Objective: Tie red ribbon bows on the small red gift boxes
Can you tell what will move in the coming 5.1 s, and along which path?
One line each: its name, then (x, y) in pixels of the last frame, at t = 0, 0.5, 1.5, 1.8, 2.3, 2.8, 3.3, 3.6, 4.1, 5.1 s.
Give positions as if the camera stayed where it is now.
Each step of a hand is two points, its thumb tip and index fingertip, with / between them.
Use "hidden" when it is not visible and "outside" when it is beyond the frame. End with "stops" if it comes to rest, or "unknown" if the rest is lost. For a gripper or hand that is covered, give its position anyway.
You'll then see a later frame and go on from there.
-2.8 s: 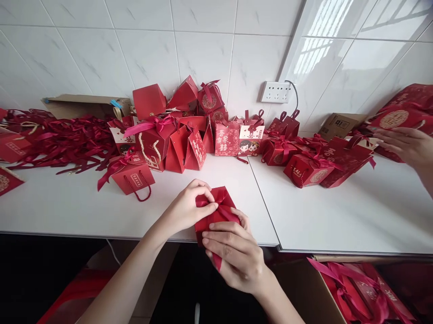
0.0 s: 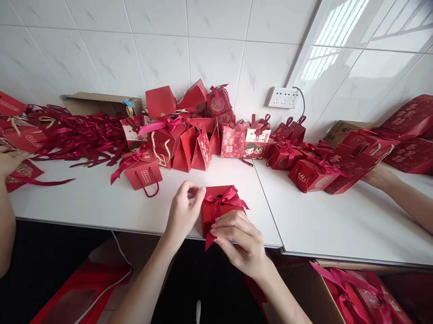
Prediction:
left hand: (204, 187)/(200, 196) (220, 199)/(219, 201) (222, 197)/(220, 199) (207, 181)/(205, 181) (206, 187)/(201, 201) (202, 189)/(200, 201) (205, 187)/(202, 189) (221, 193)/(224, 197) (222, 197)/(223, 201) (224, 197)/(223, 201)
right hand: (219, 236)/(211, 237) (215, 241)/(208, 243) (245, 216)/(255, 234) (247, 179)/(247, 191) (230, 187)/(237, 193) (240, 189)/(245, 198) (232, 218)/(238, 193) (220, 221)/(210, 219) (225, 229)/(215, 233) (249, 220)/(258, 240)

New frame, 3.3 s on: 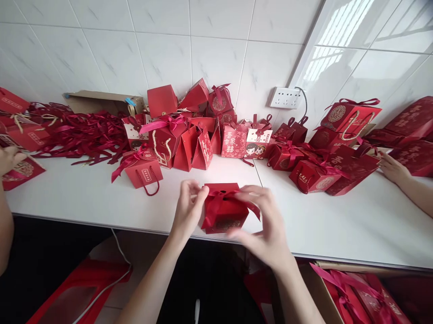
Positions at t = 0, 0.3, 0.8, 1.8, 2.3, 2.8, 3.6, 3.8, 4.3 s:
left hand: (205, 186)/(201, 189) (221, 193)/(224, 196) (222, 197)/(223, 200) (224, 197)/(223, 200) (210, 183)/(206, 190) (206, 184)/(203, 195) (209, 185)/(204, 196) (208, 184)/(203, 196) (212, 185)/(206, 193)
right hand: (232, 218)/(238, 193) (220, 220)/(209, 219) (224, 228)/(215, 233) (249, 220)/(257, 240) (240, 175)/(245, 194) (241, 184)/(244, 195) (220, 203)/(214, 203) (222, 220)/(212, 216) (210, 230)/(202, 228)

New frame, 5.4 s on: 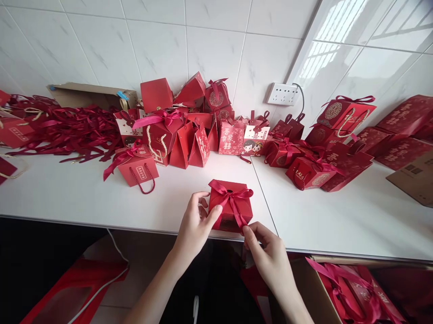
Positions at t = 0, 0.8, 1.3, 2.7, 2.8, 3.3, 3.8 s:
red gift box with ribbon bow: (229, 205) (232, 204) (233, 202) (264, 236) (272, 233) (384, 247) outside
left hand: (219, 204)/(211, 197) (206, 175)/(208, 182) (220, 198)/(219, 200) (245, 271)/(256, 272) (226, 222)/(227, 226) (253, 235)/(273, 219) (246, 224)/(270, 215)
right hand: (243, 226)/(246, 244) (264, 214)/(265, 197) (235, 224)/(259, 181) (265, 273)/(323, 222) (271, 266)/(326, 216) outside/(430, 245) unknown

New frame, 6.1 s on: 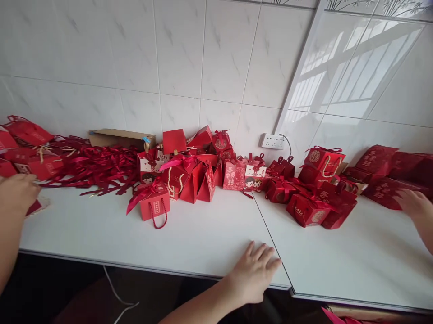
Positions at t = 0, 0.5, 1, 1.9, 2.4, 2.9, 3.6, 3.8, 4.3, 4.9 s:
red gift box with bow and gold rope handles: (177, 177) (181, 178) (187, 156) (241, 206) (247, 205) (245, 202) stops
left hand: (264, 287)/(282, 262) (193, 179)/(177, 162) (200, 171)/(172, 145) (234, 194)/(231, 190) (241, 209)/(237, 188) (242, 205)/(236, 188) (236, 195)/(233, 197) (235, 196)/(232, 198) stops

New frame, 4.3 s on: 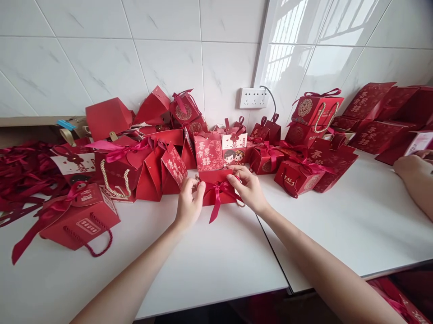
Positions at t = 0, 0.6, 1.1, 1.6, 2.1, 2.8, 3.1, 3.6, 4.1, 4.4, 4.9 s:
red gift box with bow and gold rope handles: (219, 188) (219, 187) (213, 185) (215, 184) (217, 177) (215, 180) stops
left hand: (204, 182)/(199, 192) (205, 182)/(199, 192) (204, 181)/(199, 184) (200, 186)/(196, 183) (205, 185)/(205, 184) (215, 196)/(216, 197) (220, 204)/(221, 204) (221, 204)/(224, 205) (221, 205)/(224, 205) (222, 206)/(224, 206) (215, 215)/(218, 207)
right hand: (228, 175)/(237, 188) (231, 173)/(238, 186) (219, 204)/(224, 164) (221, 200)/(227, 162) (221, 194)/(229, 160) (217, 200)/(236, 165) (218, 205)/(238, 171) stops

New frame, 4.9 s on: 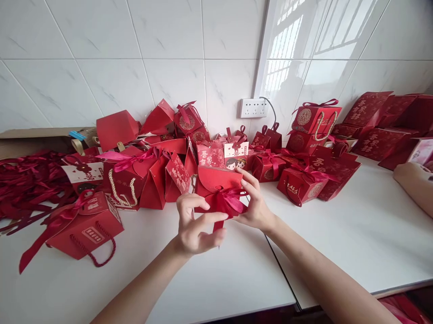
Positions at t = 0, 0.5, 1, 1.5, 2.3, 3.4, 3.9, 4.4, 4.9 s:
left hand: (219, 223)/(221, 216) (194, 183)/(194, 175) (202, 185)/(203, 179) (202, 193)/(200, 182) (215, 203)/(217, 206) (221, 225)/(225, 219) (223, 228)/(226, 221) (207, 205)/(211, 208) (207, 194)/(206, 177)
right hand: (221, 213)/(242, 182) (223, 211)/(235, 187) (222, 213)/(235, 178) (225, 208)/(231, 171) (224, 203)/(241, 171) (222, 222)/(255, 184) (222, 223)/(253, 185) (223, 210)/(249, 174) (224, 218)/(238, 180)

